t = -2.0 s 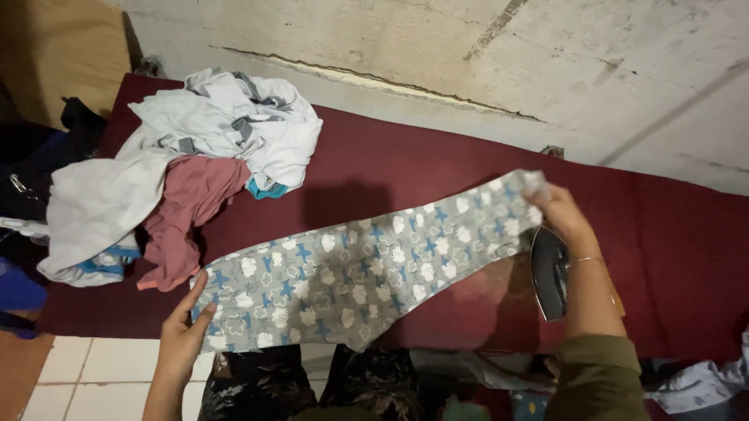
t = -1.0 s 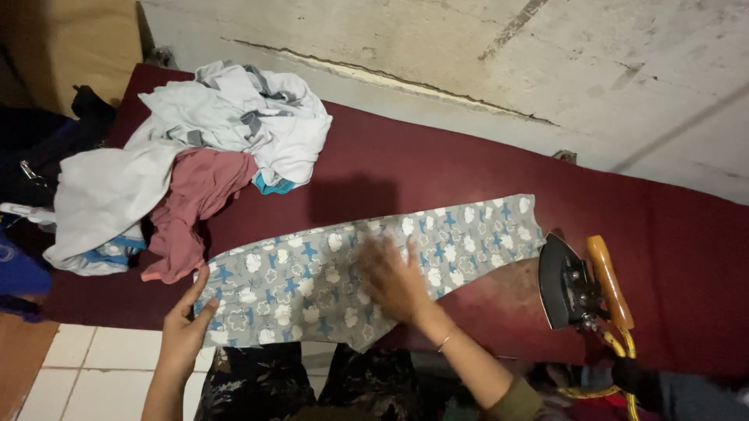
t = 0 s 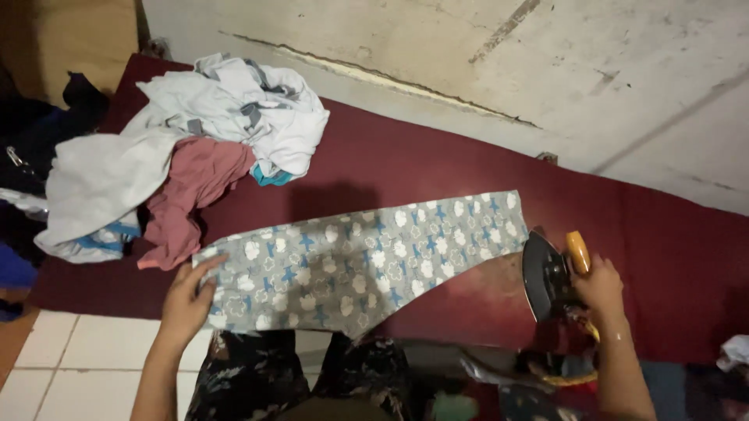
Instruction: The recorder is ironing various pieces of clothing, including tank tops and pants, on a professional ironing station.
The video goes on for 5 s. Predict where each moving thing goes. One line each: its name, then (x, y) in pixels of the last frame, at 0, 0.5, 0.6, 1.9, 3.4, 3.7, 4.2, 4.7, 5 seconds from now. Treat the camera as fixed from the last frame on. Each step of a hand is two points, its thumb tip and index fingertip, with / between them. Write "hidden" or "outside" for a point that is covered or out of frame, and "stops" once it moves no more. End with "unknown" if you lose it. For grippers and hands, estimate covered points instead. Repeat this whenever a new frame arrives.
black iron with wooden handle: (555, 277) (491, 238) (433, 260) (337, 304) (224, 268) (198, 267) (342, 304) (544, 276) (565, 283)
left hand: (215, 281)/(223, 260) (211, 282)/(208, 250) (209, 281)/(206, 250) (211, 273)/(206, 240) (103, 359)/(73, 328) (52, 406)/(17, 380) (110, 350)/(109, 324) (208, 250)/(207, 233) (195, 272)/(182, 259)
right hand: (576, 269)/(588, 260) (512, 243)/(511, 225) (459, 261)/(449, 235) (371, 307)/(354, 277) (262, 242)/(257, 222) (217, 232)/(213, 219) (373, 300)/(363, 271) (560, 263)/(571, 254) (580, 256)/(590, 245)

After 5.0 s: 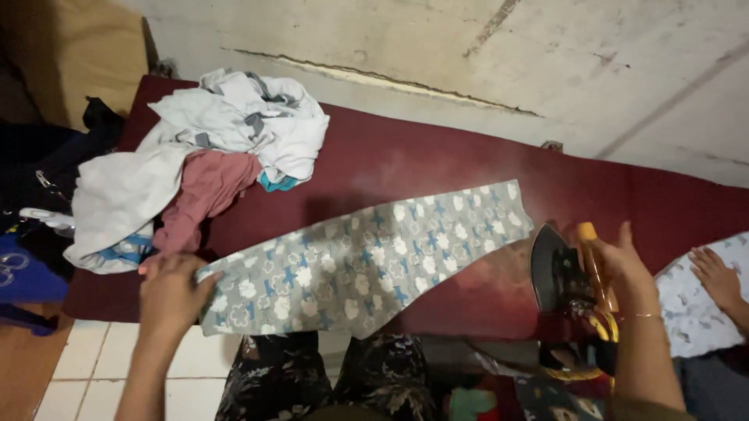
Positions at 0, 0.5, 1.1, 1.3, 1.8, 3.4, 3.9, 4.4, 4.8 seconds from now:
gray patterned child's pants: (365, 260) (336, 287) (376, 190) (391, 218) (381, 223) (361, 213) stops
black iron with wooden handle: (569, 271) (561, 265) (561, 265) (561, 265) (559, 260) (254, 235) (293, 253) (521, 199) (546, 213)
left hand: (214, 277)/(202, 266) (162, 332)/(147, 323) (218, 306)/(209, 294) (261, 293)/(246, 284) (255, 274)/(230, 249) unknown
right hand: (583, 244)/(593, 233) (477, 211)/(471, 185) (582, 157)/(581, 152) (573, 211)/(586, 205) (578, 255)/(584, 246) (270, 205)/(267, 188) (325, 239)/(314, 211) (543, 184)/(552, 175) (573, 201)/(585, 198)

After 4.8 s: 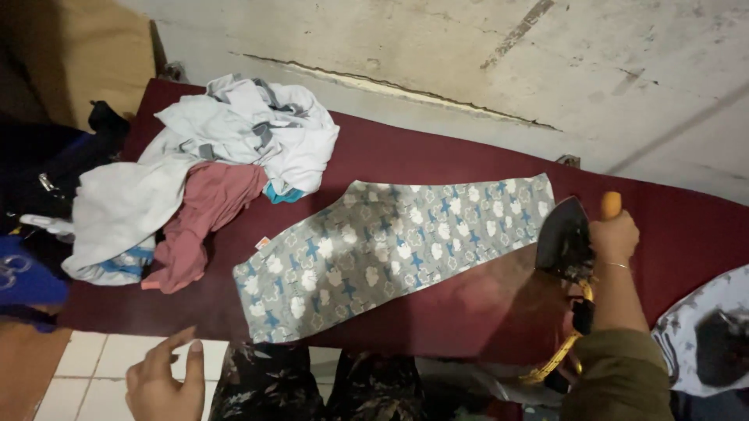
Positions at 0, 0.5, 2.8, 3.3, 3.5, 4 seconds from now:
gray patterned child's pants: (384, 243) (378, 255) outside outside outside outside
black iron with wooden handle: (571, 237) (566, 260) (587, 257) stops
left hand: (199, 347)/(191, 334) (253, 313)/(244, 306) (461, 381)/(463, 348) outside outside outside
right hand: (596, 222)/(610, 219) (595, 246)/(618, 237) outside outside outside outside

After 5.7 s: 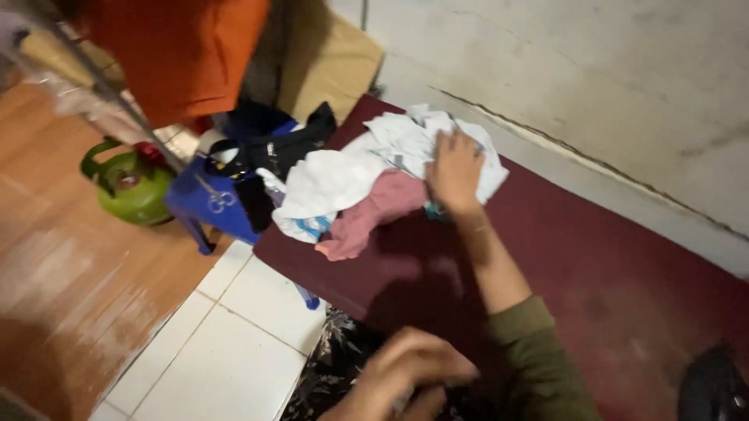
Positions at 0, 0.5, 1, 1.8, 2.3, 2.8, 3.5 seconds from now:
gray airplane-print T-shirt with white inside: (466, 158) (577, 101) (491, 289) (587, 297) (520, 320) (529, 313) (513, 301)
pale off-white garment with lettering: (392, 137) (392, 137) (392, 137) (422, 121) (432, 130) (431, 119) (429, 137)
right hand: (433, 164)/(441, 142) (681, 65)/(672, 77) (545, 303)/(549, 293) outside outside/(681, 420) outside/(690, 418) (540, 360)/(547, 361)

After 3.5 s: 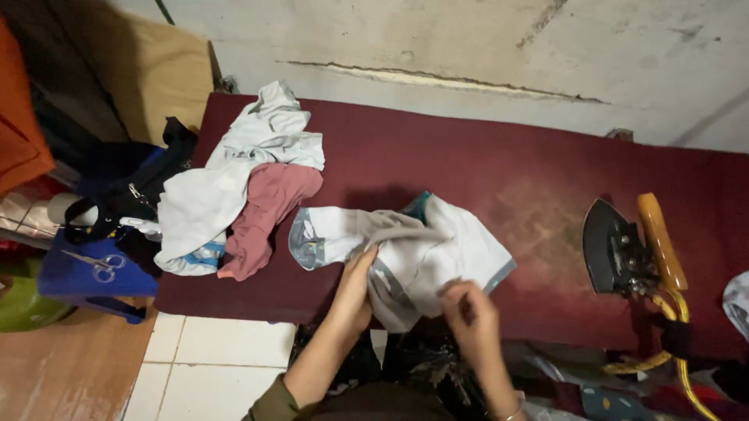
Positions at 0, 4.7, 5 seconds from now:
gray airplane-print T-shirt with white inside: (412, 255) (327, 346) (434, 266)
left hand: (374, 245)/(386, 239) (208, 103)/(209, 82) (293, 91)/(293, 71)

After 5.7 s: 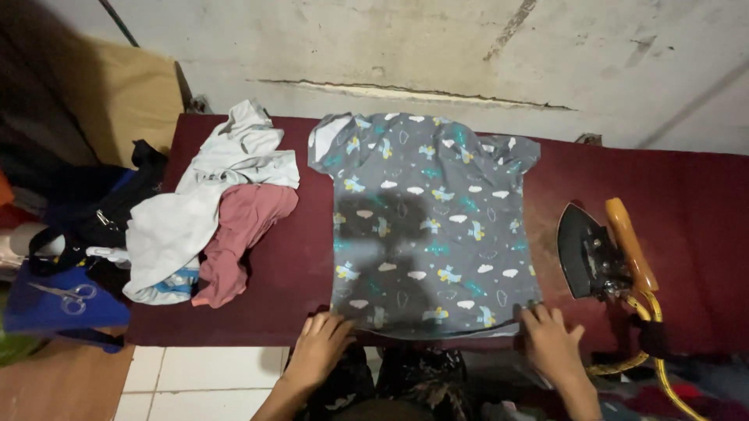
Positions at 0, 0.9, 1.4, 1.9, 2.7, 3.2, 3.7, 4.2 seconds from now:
black iron with wooden handle: (598, 254) (598, 254) (598, 254) (598, 254) (598, 254) (598, 254) (582, 256) (336, 276)
gray airplane-print T-shirt with white inside: (427, 222) (436, 135) (440, 98) outside (418, 198) (415, 224) (408, 223) (408, 223)

